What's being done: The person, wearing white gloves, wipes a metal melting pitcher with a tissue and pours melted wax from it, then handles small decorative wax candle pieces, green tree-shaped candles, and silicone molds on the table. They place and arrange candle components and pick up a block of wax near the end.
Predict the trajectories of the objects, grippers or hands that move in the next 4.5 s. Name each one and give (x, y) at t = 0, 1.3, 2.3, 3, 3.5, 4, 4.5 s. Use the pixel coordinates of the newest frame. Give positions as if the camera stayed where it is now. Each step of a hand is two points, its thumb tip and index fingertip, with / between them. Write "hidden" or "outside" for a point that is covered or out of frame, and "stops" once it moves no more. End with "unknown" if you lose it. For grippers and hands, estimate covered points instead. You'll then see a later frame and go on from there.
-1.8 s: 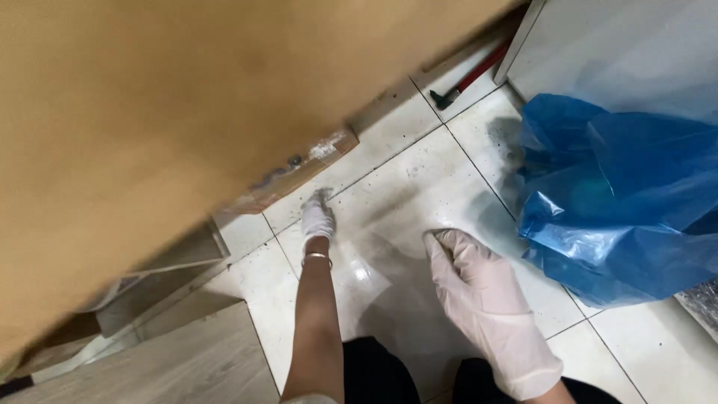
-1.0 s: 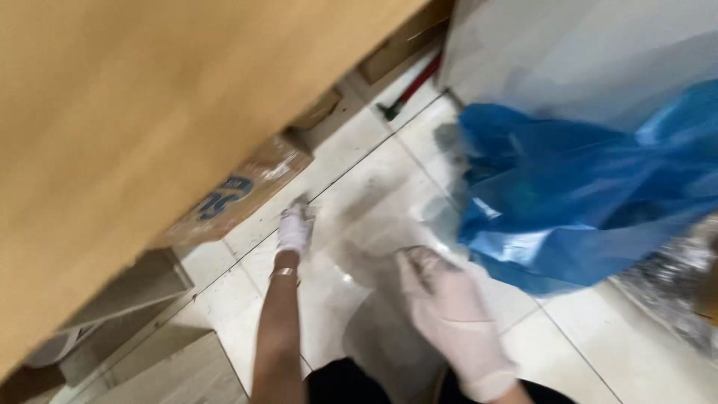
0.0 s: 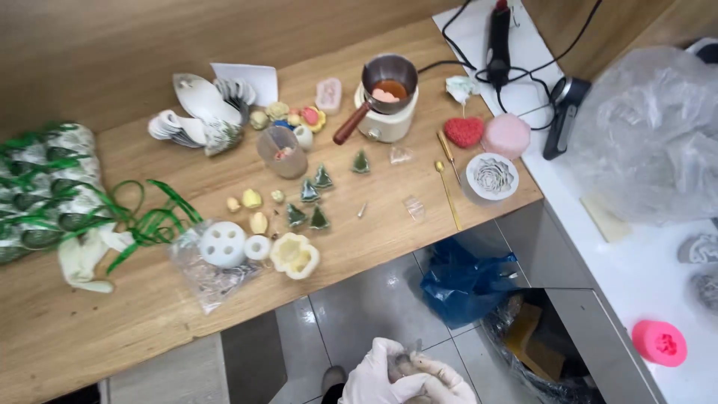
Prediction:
small white pointed scraper piece: (361, 210) (334, 200) (346, 144) (254, 145) (245, 140) (243, 143) (236, 141)
clear plastic tree-shaped mold: (404, 366) (322, 183) stops
left hand: (421, 376)/(398, 347) (263, 263)/(259, 260) (334, 143)/(336, 120) (240, 149)/(244, 134) (236, 138)/(242, 132) (221, 134)/(232, 123) (221, 133)/(236, 125)
right hand: (426, 372)/(417, 353) (328, 193)/(345, 186) (356, 140)/(343, 138) (258, 144)/(250, 144) (240, 138)/(237, 139) (248, 140)/(237, 140) (246, 138)/(242, 143)

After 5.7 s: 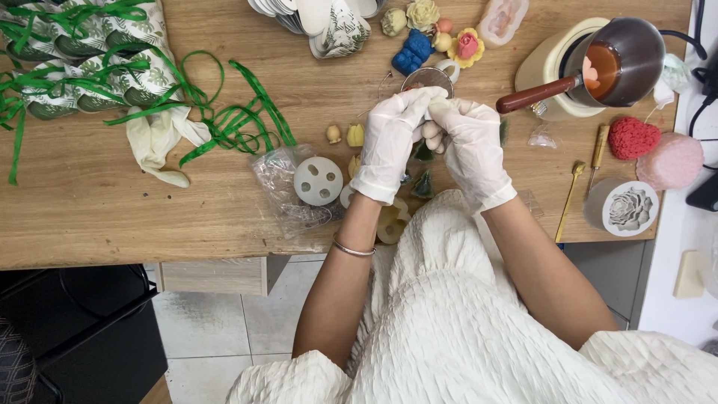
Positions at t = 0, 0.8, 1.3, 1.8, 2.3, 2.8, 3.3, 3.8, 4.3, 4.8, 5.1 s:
pale yellow flower-shaped silicone mold: (392, 221) (392, 221) (392, 221) (395, 217) (399, 215) (398, 211) (396, 221) (394, 203) (392, 207) (331, 188) (291, 81)
small white pointed scraper piece: (430, 110) hidden hidden (474, 196) stops
left hand: (423, 96)/(440, 92) (418, 105)/(409, 78) (408, 96)/(384, 60) (398, 237)/(380, 193) (399, 226)/(389, 188) (393, 225)/(385, 187) (381, 220)/(376, 190) (390, 224)/(374, 196) (390, 223)/(370, 182) (324, 204)/(300, 161) (270, 89)/(261, 38)
right hand: (438, 104)/(431, 120) (442, 112)/(441, 96) (496, 174)/(494, 164) (482, 201)/(486, 193) (423, 213)/(426, 199) (410, 203)/(412, 194) (443, 116)/(434, 94) (415, 213)/(422, 208) (430, 177)/(434, 177) (469, 187)/(476, 163) (471, 226)/(470, 208)

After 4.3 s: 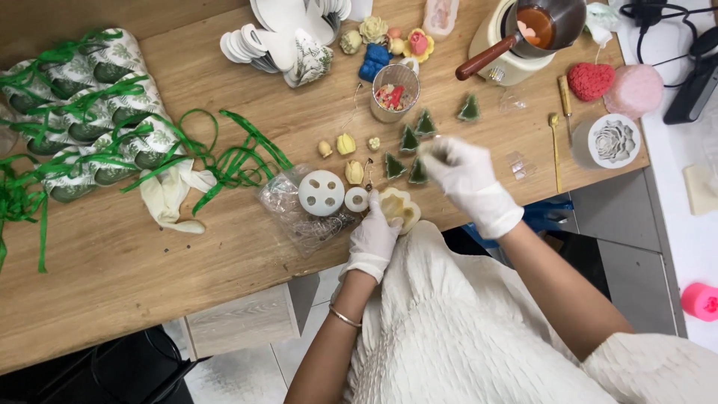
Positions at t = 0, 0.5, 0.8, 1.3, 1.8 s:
pale yellow flower-shaped silicone mold: (397, 209) (335, 200) (279, 124) (289, 112) (327, 113)
left hand: (399, 220)/(371, 190) (338, 207)/(308, 174) (268, 131)/(253, 92) (279, 120)/(255, 118) (308, 148)/(312, 130)
right hand: (421, 160)/(424, 160) (454, 151)/(454, 130) (469, 193)/(463, 178) (460, 203)/(455, 190) (466, 113)/(452, 93)

